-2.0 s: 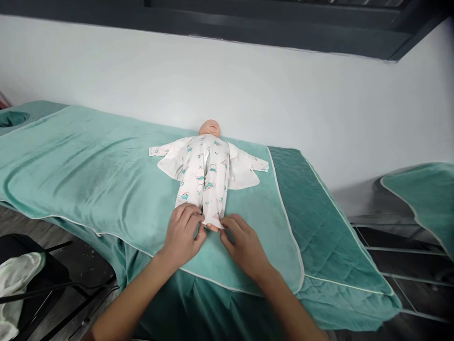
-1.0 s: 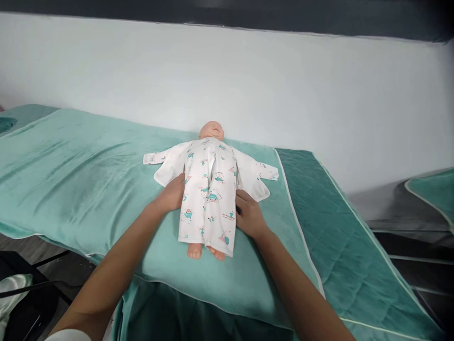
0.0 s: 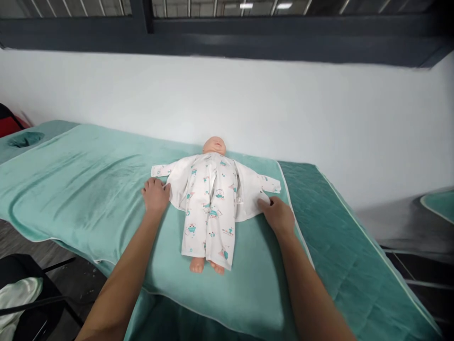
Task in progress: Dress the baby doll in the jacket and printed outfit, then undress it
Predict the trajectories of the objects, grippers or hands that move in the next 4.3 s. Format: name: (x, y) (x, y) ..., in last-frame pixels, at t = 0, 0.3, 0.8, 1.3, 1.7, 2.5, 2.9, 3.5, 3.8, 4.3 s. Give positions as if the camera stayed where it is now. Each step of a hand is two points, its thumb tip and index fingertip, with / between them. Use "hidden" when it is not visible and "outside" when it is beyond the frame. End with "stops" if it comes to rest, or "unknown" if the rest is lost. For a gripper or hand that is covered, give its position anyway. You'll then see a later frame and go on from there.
left hand: (168, 185)/(163, 186) (167, 180)/(165, 186) (216, 176)/(216, 181) (213, 153)/(214, 156) (216, 149)/(217, 153) (220, 151)/(218, 153) (216, 153)/(216, 154) (214, 162)/(212, 167) (213, 166)/(210, 169) (216, 163)/(215, 167)
right hand: (260, 198)/(265, 205) (225, 196)/(232, 202) (229, 161)/(231, 167) (223, 156)/(223, 160) (220, 150)/(217, 153) (213, 158)/(215, 156) (214, 159)/(215, 155) (218, 171)/(221, 170) (220, 173)/(221, 174) (221, 167)/(222, 170)

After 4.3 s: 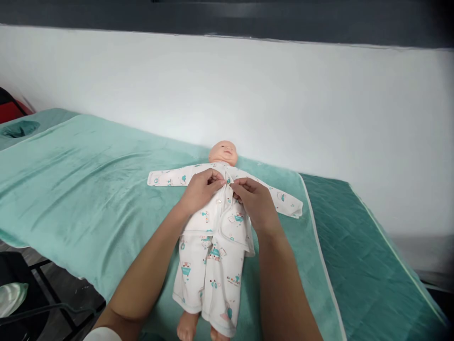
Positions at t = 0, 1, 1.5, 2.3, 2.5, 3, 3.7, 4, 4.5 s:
left hand: (225, 181)/(223, 184) (227, 183)/(223, 183) (222, 179)/(232, 170) (218, 179)/(227, 168) (219, 179)/(229, 170) (220, 184)/(222, 186) (227, 206)/(220, 205) stops
right hand: (232, 185)/(232, 189) (221, 191)/(222, 185) (235, 182)/(233, 177) (226, 181)/(222, 172) (226, 179)/(223, 170) (238, 185)/(238, 186) (230, 202)/(234, 216) (224, 200)/(227, 216) (228, 197)/(228, 207)

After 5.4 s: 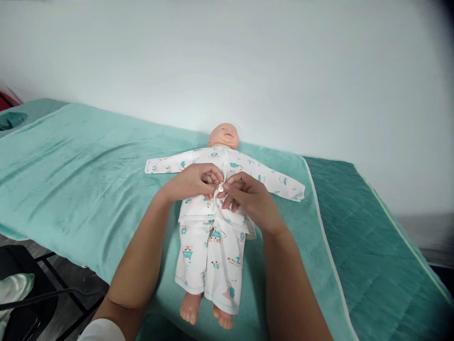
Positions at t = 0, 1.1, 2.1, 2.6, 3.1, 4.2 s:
left hand: (215, 191)/(222, 185) (171, 176)/(177, 157) (175, 272)/(181, 255) (179, 299)/(182, 297) (175, 311)/(178, 302) (80, 297)/(76, 286)
right hand: (222, 183)/(226, 188) (256, 177)/(257, 166) (252, 282)/(250, 257) (207, 304)/(198, 292) (227, 332)/(222, 312) unknown

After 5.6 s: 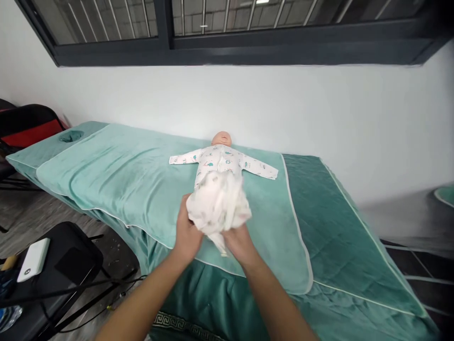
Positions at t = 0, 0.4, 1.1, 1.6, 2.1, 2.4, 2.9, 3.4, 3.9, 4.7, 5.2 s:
cream patterned baby romper: (219, 204) (280, 194) (296, 212) (288, 198) stops
left hand: (212, 214)/(202, 197) (231, 223)/(234, 208) (202, 171)/(208, 169) (222, 145)/(226, 144) (221, 146)/(228, 145) (220, 147)/(227, 144) (220, 149)/(228, 149) (221, 147)/(227, 144) (223, 149)/(227, 149) (222, 154)/(223, 155) (225, 154)/(226, 154)
right hand: (209, 220)/(219, 190) (275, 199)/(289, 191) (252, 194)/(260, 179) (229, 148)/(227, 146) (228, 148)/(224, 147) (227, 150)/(226, 144) (228, 149)/(224, 144) (229, 144)/(227, 146) (231, 146)/(231, 146) (225, 152)/(226, 155) (226, 151)/(226, 154)

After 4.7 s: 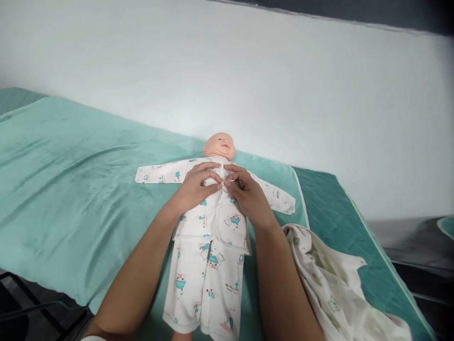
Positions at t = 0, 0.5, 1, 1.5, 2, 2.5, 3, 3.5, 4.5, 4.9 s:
white printed baby jacket: (214, 201) (215, 201) (216, 201) (217, 201) (214, 200) (215, 200) (214, 191) (212, 191) (179, 198) (181, 200)
left hand: (221, 185)/(223, 187) (225, 185)/(226, 183) (221, 183)/(224, 186) (224, 187)/(224, 184) (218, 209)/(221, 210) (221, 205)/(212, 206) (169, 167)/(170, 163) (182, 165)/(188, 160) (167, 169)/(177, 163) (162, 172)/(171, 165)
right hand: (226, 181)/(226, 185) (228, 180)/(227, 185) (226, 184)/(226, 184) (246, 174)/(238, 181) (220, 205)/(221, 206) (226, 200)/(225, 209) (261, 190)/(262, 184) (250, 172)/(243, 167) (195, 169)/(191, 166) (204, 165)/(201, 161)

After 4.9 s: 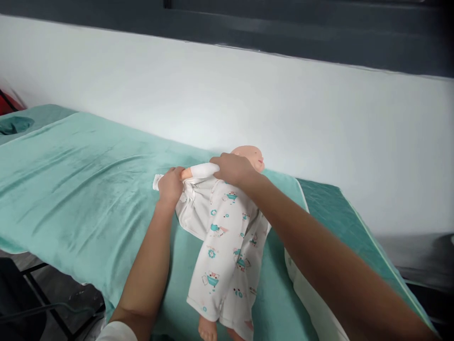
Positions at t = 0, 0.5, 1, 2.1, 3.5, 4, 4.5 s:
white printed baby jacket: (194, 205) (193, 208) (254, 205) (257, 208) (257, 214) stops
white printed baby pants: (226, 254) (226, 254) (226, 254) (226, 254) (218, 249) (216, 257) (215, 259)
left hand: (178, 179)/(186, 173) (194, 180)/(198, 169) (202, 179)/(209, 167) (253, 181)/(255, 178) (222, 183)/(215, 180) (223, 187)/(213, 189) (203, 204)/(198, 209)
right hand: (216, 174)/(214, 170) (236, 174)/(229, 167) (268, 190)/(263, 181) (279, 192)/(273, 188) (225, 193)/(231, 177) (236, 207)/(241, 215) (240, 210)/(249, 222)

